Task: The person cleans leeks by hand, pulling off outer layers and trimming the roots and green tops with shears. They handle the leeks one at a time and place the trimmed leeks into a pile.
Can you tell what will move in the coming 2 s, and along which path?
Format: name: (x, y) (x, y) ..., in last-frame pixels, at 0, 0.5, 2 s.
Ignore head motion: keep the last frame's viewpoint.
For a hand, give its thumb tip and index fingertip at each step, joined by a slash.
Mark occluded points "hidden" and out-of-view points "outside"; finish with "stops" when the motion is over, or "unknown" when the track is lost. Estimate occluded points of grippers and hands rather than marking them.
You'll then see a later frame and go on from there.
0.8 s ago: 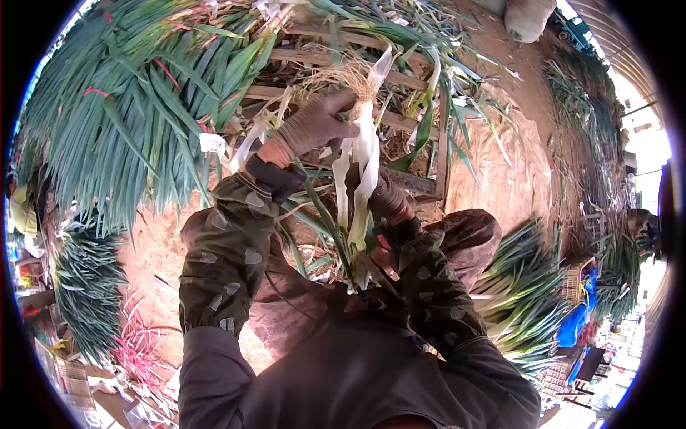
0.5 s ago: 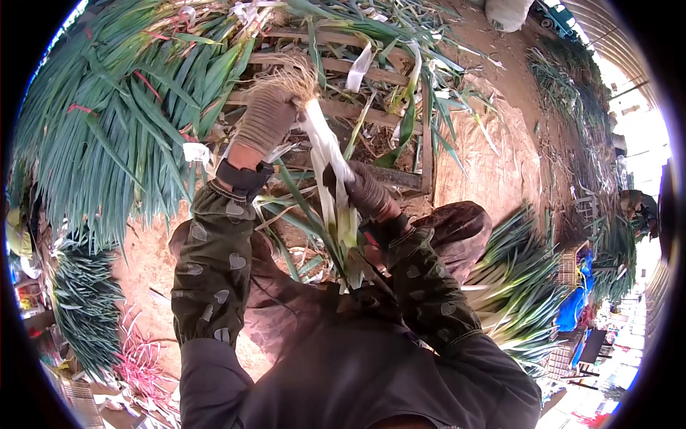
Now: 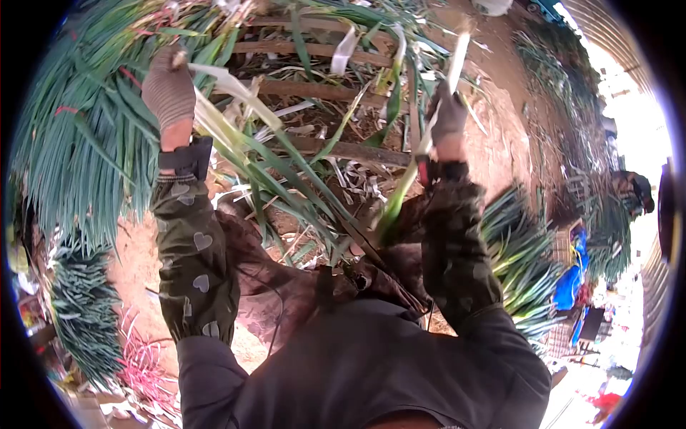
white-stemmed leek with roots: (421, 150) (420, 109) hidden
leek outer layers with long leaves: (247, 148) (271, 175) hidden
left hand: (183, 60)/(179, 49) (321, 122)/(316, 92) (302, 117)/(296, 106)
right hand: (439, 84)/(435, 88) outside (500, 235)/(505, 228)

